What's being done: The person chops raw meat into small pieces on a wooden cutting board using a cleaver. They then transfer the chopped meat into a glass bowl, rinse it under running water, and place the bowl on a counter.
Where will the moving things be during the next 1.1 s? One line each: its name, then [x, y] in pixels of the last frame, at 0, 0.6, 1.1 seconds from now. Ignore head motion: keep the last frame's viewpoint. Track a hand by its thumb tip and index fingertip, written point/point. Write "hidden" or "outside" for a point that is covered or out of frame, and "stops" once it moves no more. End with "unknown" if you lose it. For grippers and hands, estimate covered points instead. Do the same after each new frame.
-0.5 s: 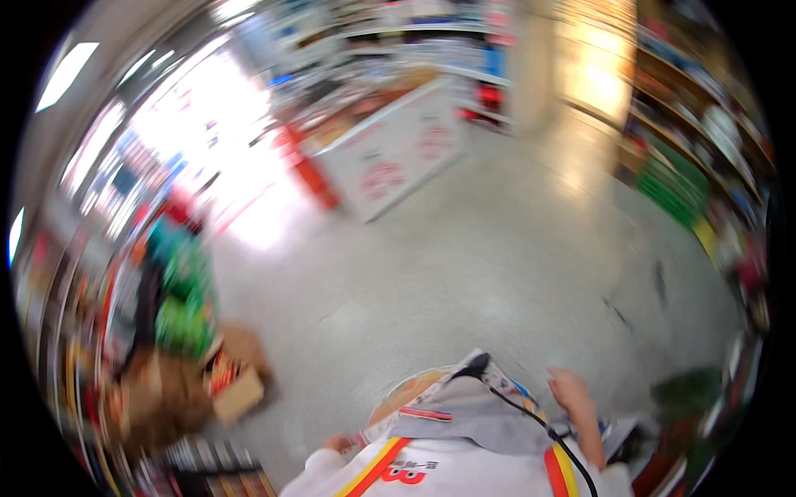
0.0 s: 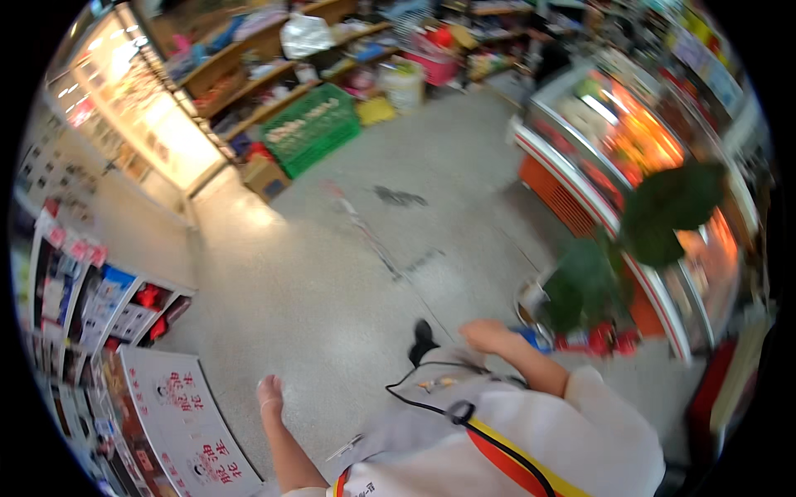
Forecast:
left hand: [280, 378]/[275, 376] [333, 423]/[335, 430] [286, 405]/[291, 409]
right hand: [470, 339]/[464, 335] [425, 259]/[423, 256] [337, 253]/[339, 252]

